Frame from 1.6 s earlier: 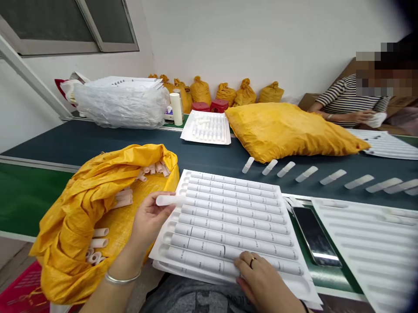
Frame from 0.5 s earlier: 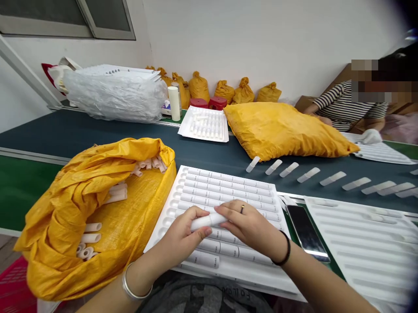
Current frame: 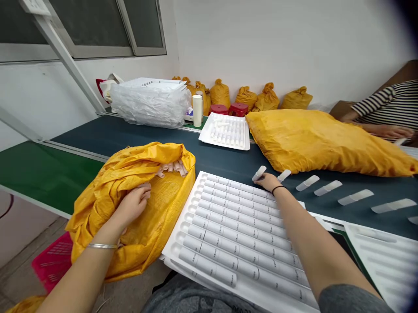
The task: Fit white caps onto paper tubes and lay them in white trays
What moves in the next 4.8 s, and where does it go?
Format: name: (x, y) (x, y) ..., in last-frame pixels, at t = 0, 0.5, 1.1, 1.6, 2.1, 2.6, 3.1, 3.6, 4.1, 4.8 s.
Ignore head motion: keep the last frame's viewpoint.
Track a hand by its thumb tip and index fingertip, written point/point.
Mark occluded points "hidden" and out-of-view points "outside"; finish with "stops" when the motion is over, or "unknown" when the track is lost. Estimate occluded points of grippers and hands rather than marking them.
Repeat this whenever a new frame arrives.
printed white tube: (259, 173) (294, 184) stops
printed white tube: (247, 270) (234, 278) (246, 223) (237, 228) (236, 228) (232, 227) (222, 223) (263, 174) (274, 180) (274, 180)
printed white tube: (225, 276) (225, 276) (225, 276) (225, 276) (225, 276) (225, 276) (225, 276) (225, 276) (207, 264) (227, 223)
white plastic cap insert: hidden (155, 196) (211, 223) (212, 229) (218, 227) (218, 226) hidden hidden hidden hidden
white plastic cap insert: hidden hidden hidden hidden hidden hidden hidden (146, 192) (188, 202) (205, 222)
left hand: (145, 197)/(150, 189) (156, 197)/(158, 194) (210, 232)/(211, 221) (214, 237)/(215, 229) (210, 235)/(220, 224) (212, 231)/(220, 226) (196, 222)/(208, 206) (146, 192)/(149, 187) (187, 209)/(189, 199) (204, 232)/(211, 217)
right hand: (257, 179)/(261, 177) (236, 287)/(227, 281) (252, 233)/(245, 218) (245, 235)/(234, 220) (242, 229)/(232, 223) (237, 222)/(231, 224) (230, 219)/(230, 213) (264, 180)/(268, 180) (208, 273)/(206, 262) (229, 230)/(220, 214)

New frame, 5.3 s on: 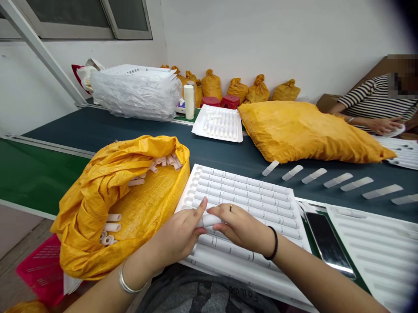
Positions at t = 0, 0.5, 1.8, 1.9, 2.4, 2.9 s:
printed white tube: (212, 219) (245, 161) (258, 163) stops
printed white tube: (187, 246) (187, 246) (221, 198) (221, 200) (222, 204) (221, 208)
white plastic cap insert: hidden (139, 182) (190, 199) (192, 203) (199, 209) (206, 212)
left hand: (204, 228)/(210, 200) (147, 181)/(143, 177) (188, 201)/(185, 196) (193, 204)/(190, 200) (200, 217)/(201, 207) (201, 220)/(207, 209)
right hand: (214, 228)/(205, 217) (243, 165)/(245, 163) (230, 203)/(219, 191) (230, 206)/(217, 196) (227, 203)/(218, 200) (227, 202)/(221, 209)

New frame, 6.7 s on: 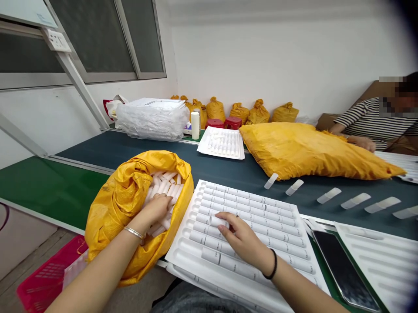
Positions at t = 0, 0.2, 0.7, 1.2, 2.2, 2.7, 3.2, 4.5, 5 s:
printed white tube: (219, 223) (232, 222) (230, 227) (225, 217) (234, 186) (269, 183) (285, 185) stops
printed white tube: (210, 255) (210, 255) (210, 255) (210, 255) (210, 255) (210, 255) (212, 250) (249, 196) (268, 180)
white plastic cap insert: hidden hidden (165, 210) (210, 216) hidden hidden hidden hidden hidden
left hand: (169, 204)/(172, 201) (167, 202)/(171, 200) (162, 214)/(170, 209) (212, 224)/(218, 211) (184, 211)/(184, 195) unknown
right hand: (222, 226)/(216, 216) (236, 225)/(229, 216) (237, 231)/(230, 222) (236, 226)/(227, 213) (242, 193)/(242, 190) (263, 192)/(267, 194) (214, 254)/(211, 245) (245, 202)/(243, 199) (262, 184)/(264, 183)

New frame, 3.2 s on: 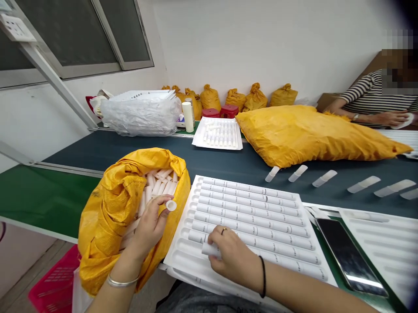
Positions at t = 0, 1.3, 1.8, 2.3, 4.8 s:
printed white tube: (211, 250) (247, 190) (267, 170) (299, 172) (299, 172)
printed white tube: (230, 258) (230, 258) (230, 258) (240, 238) (268, 188)
right hand: (214, 254)/(210, 245) (243, 196)/(241, 193) (261, 174)/(263, 172) (240, 231)/(240, 232) (250, 193)/(251, 188)

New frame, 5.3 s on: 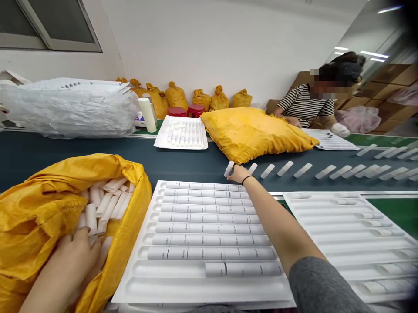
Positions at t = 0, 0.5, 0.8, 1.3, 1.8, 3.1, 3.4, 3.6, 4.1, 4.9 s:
printed white tube: (229, 169) (243, 179) stops
printed white tube: (216, 270) (213, 272) (198, 255) (200, 253) (190, 262) (229, 168) (226, 179) stops
printed white tube: (235, 270) (235, 270) (235, 270) (235, 270) (235, 270) (235, 270) (234, 270) (233, 270) (208, 243) (181, 273)
white plastic cap insert: hidden hidden (141, 246) (185, 240) (179, 241) hidden hidden hidden hidden hidden
white plastic cap insert: hidden hidden hidden hidden hidden hidden (100, 230) (146, 235) (189, 241) (184, 253)
right hand: (226, 173)/(229, 170) (224, 278)/(213, 273) (207, 256)/(200, 241) (214, 244)/(204, 232) (216, 246)/(205, 233) (228, 170)/(232, 169) (231, 267)/(231, 267) (246, 277)/(233, 276) (219, 242)/(200, 232) (205, 253)/(195, 243)

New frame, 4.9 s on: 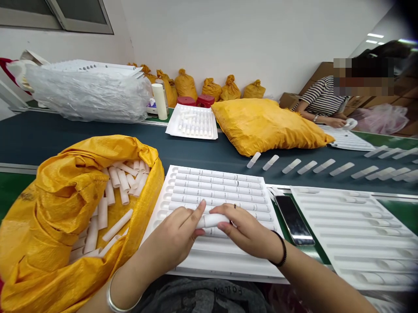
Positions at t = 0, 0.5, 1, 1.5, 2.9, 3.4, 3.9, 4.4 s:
printed white tube: (216, 220) (236, 157) (241, 153) stops
printed white tube: (257, 249) (257, 249) (257, 249) (251, 228) (231, 155) (237, 159) stops
printed white tube: (273, 249) (273, 249) (273, 249) (273, 249) (273, 249) (273, 249) (277, 241) (219, 209)
white plastic cap insert: (118, 225) (123, 217) (125, 212) (194, 206) hidden hidden hidden hidden
white plastic cap insert: hidden hidden hidden hidden hidden (122, 227) (143, 203) (188, 209)
left hand: (199, 230)/(209, 204) (136, 201)/(131, 191) (128, 210)/(125, 210) (191, 213)/(193, 203) (121, 227)/(120, 227) (126, 224)/(126, 225) (144, 205)/(145, 196) (191, 214)/(184, 203)
right hand: (220, 224)/(210, 217) (228, 165)/(229, 164) (245, 206)/(248, 206) (250, 231)/(243, 224) (225, 162)/(226, 160) (256, 201)/(260, 203) (276, 248)/(271, 235) (223, 215)/(215, 203)

